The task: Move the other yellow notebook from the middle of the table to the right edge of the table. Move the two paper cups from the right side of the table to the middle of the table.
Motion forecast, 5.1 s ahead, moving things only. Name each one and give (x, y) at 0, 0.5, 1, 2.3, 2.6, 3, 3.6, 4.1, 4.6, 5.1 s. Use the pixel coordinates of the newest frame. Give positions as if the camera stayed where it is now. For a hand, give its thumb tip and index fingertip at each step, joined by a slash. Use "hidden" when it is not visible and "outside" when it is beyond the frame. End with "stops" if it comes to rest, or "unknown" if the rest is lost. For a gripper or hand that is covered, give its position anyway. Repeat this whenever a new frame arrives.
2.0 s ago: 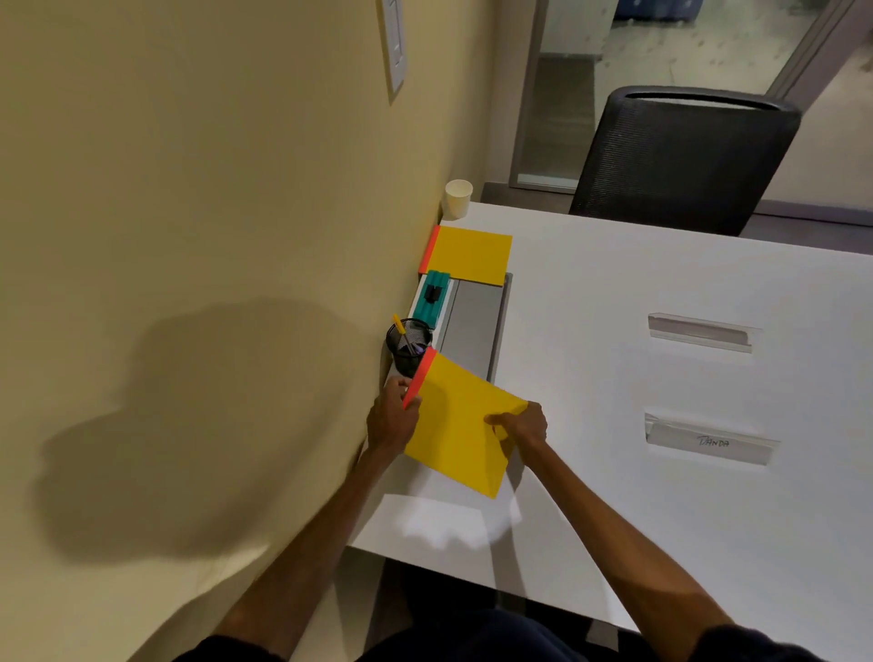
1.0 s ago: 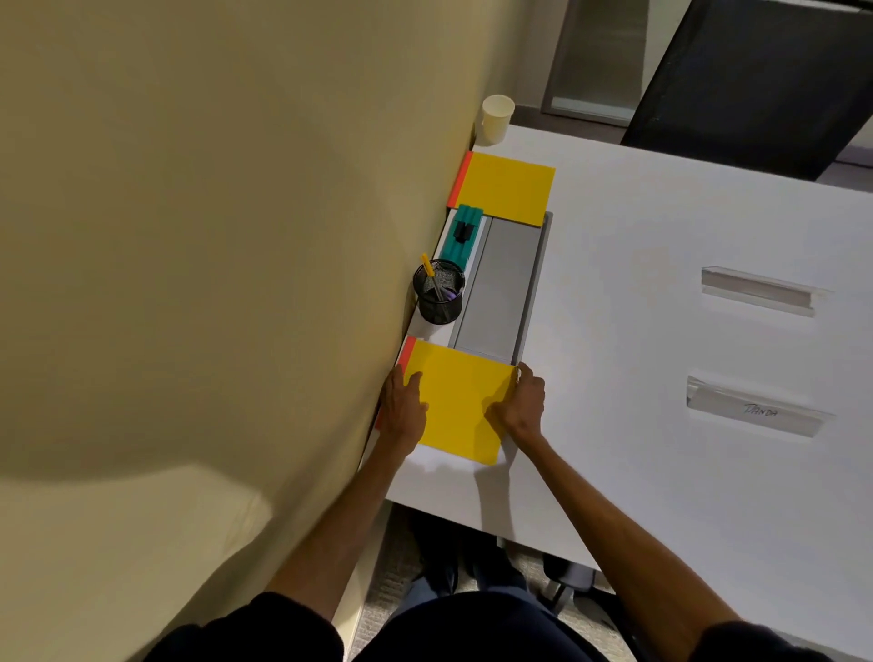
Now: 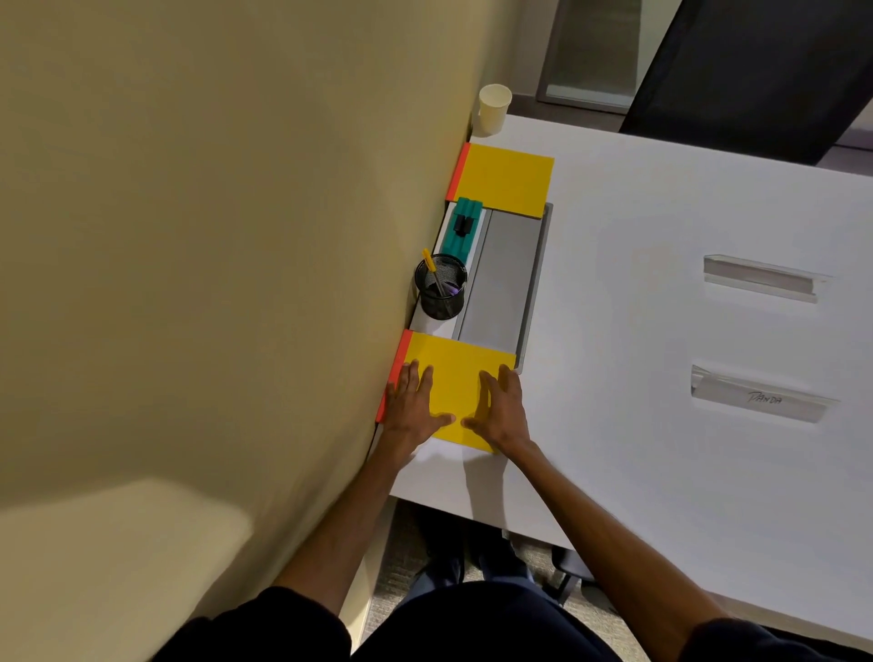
left hand: (454, 414)/(427, 363) (464, 394)/(450, 358) (551, 385)/(532, 344) outside outside outside outside outside outside outside
right hand: (460, 421)/(486, 372) (484, 399)/(516, 368) (591, 391)/(622, 367) outside outside outside outside unknown

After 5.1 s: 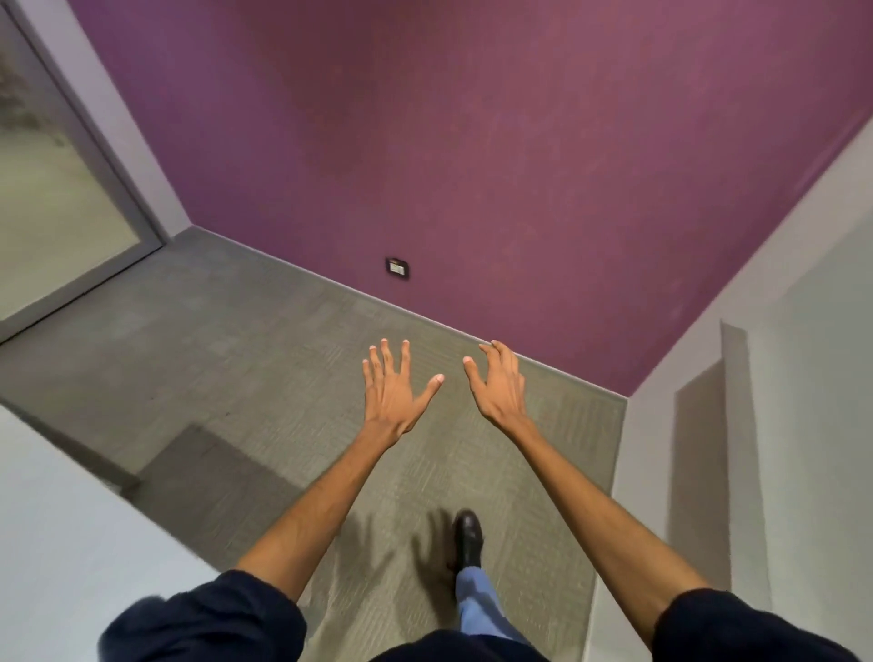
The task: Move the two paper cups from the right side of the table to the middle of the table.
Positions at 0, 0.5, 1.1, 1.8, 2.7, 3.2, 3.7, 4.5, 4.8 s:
left hand: (437, 377)/(401, 342) (388, 266)/(355, 243) (281, 209)/(248, 195) (208, 178)/(166, 175) (53, 167)/(3, 169) outside outside outside outside
right hand: (470, 360)/(482, 347) (408, 251)/(412, 239) (301, 202)/(304, 187) (216, 164)/(212, 151) (64, 162)/(53, 155) outside outside outside outside

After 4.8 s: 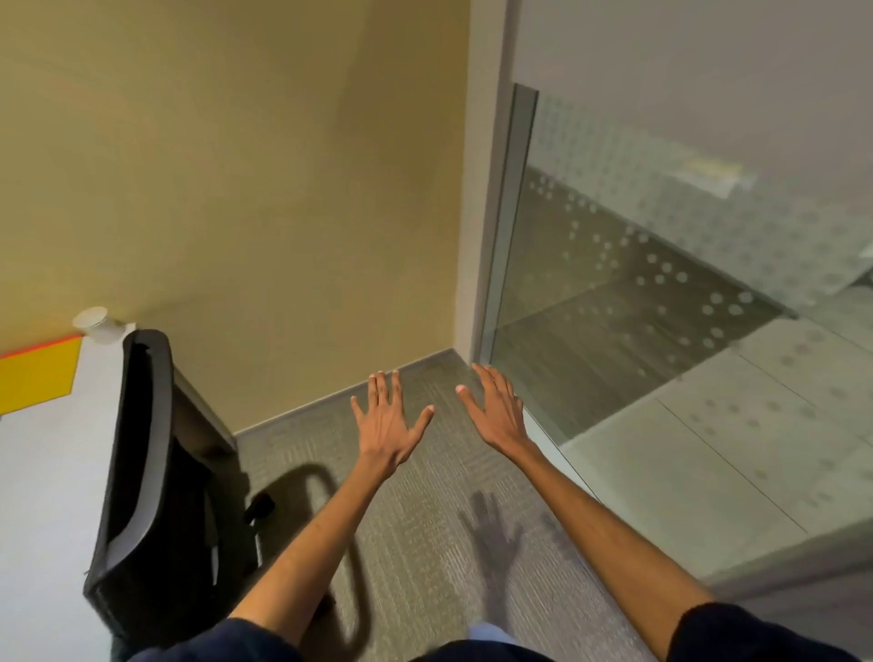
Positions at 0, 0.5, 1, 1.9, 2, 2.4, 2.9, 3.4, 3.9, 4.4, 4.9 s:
white paper cup: (94, 321) (94, 321) (94, 321) (94, 321) (94, 321) (94, 321) (94, 321) (92, 325) (78, 318) (54, 313) outside
white paper cup: (102, 328) (102, 328) (102, 328) (102, 328) (102, 328) (102, 328) (102, 328) (102, 332) (83, 338) (55, 341) outside
left hand: (432, 405)/(393, 370) (372, 332)/(333, 315) (327, 289)/(286, 286) (192, 259)/(155, 273) (179, 260)/(143, 277) (122, 274)/(87, 292) (107, 319)/(60, 333) (108, 324)/(72, 332) (91, 317)/(58, 326) (73, 317)/(33, 328) (14, 354)/outside
right hand: (462, 387)/(476, 365) (399, 304)/(408, 291) (351, 263)/(354, 259) (208, 243)/(214, 248) (192, 248)/(197, 254) (133, 266)/(132, 267) (101, 305)/(76, 295) (96, 314)/(54, 316) (80, 317)/(52, 310) (62, 300)/(35, 301) outside

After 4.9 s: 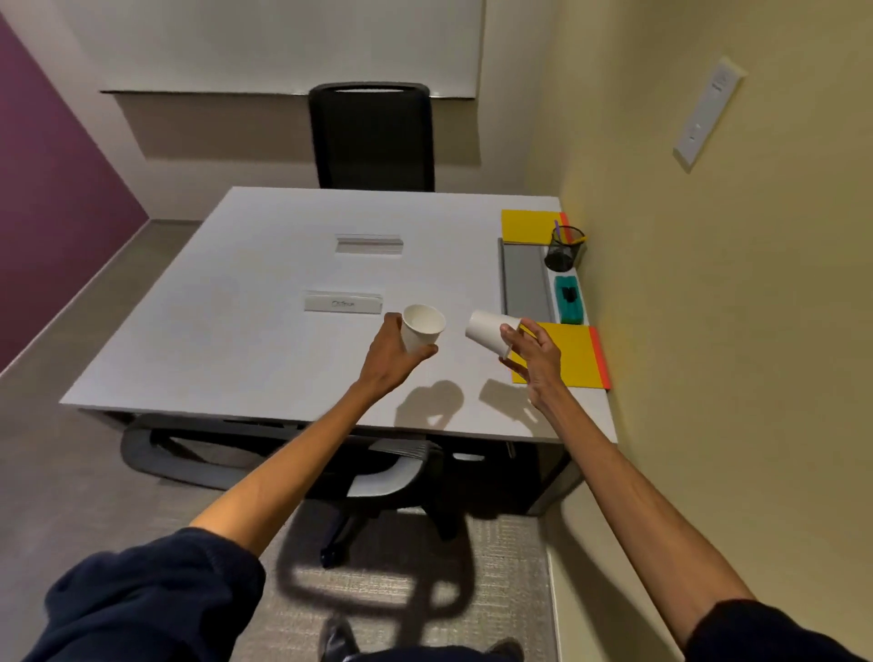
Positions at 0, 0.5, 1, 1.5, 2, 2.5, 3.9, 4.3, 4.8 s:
white paper cup: (492, 332) (324, 307) (220, 310) (234, 289) (254, 290) (258, 291) stops
white paper cup: (420, 329) (230, 308) (132, 335) (150, 308) (181, 293) (190, 291) (256, 210) (255, 218) (190, 213)
left hand: (436, 349)/(406, 325) (240, 331)/(210, 301) (139, 354)/(106, 327) (150, 321)/(130, 296) (172, 300)/(162, 278) (174, 296)/(171, 275) (243, 218)/(240, 201) (239, 221)/(235, 209) (172, 220)/(172, 206)
right hand: (502, 330)/(519, 321) (315, 303)/(347, 294) (193, 311)/(228, 286) (200, 291)/(233, 269) (222, 287)/(255, 268) (220, 289)/(257, 269) (228, 207)/(249, 187) (232, 216)/(251, 198) (159, 209)/(184, 193)

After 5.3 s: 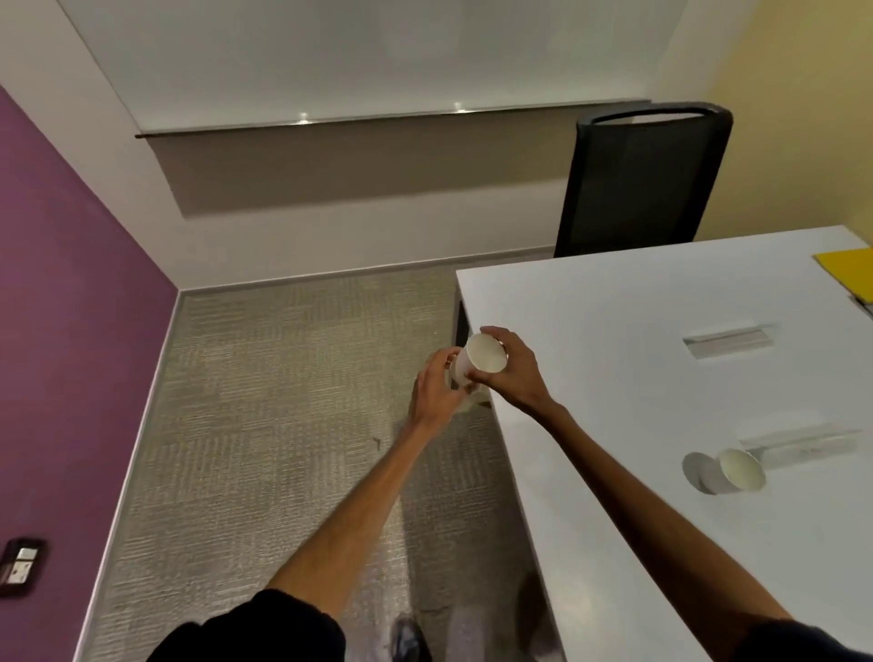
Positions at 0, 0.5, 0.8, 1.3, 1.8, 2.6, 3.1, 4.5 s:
white paper cup: (480, 359) (430, 297) (420, 240) (425, 170) (467, 155) (582, 220) (649, 272) (669, 307)
left hand: (480, 386)/(460, 353) (426, 321)/(415, 295) (416, 260)/(406, 238) (418, 188)/(415, 169) (454, 166)/(463, 154) (563, 222)/(583, 221) (637, 267)/(653, 274) (664, 289)/(682, 298)
right hand: (466, 374)/(484, 333) (419, 308)/(434, 278) (412, 250)/(424, 225) (416, 177)/(433, 160) (455, 156)/(479, 149) (567, 213)/(602, 225) (635, 261)/(669, 290) (658, 309)/(663, 351)

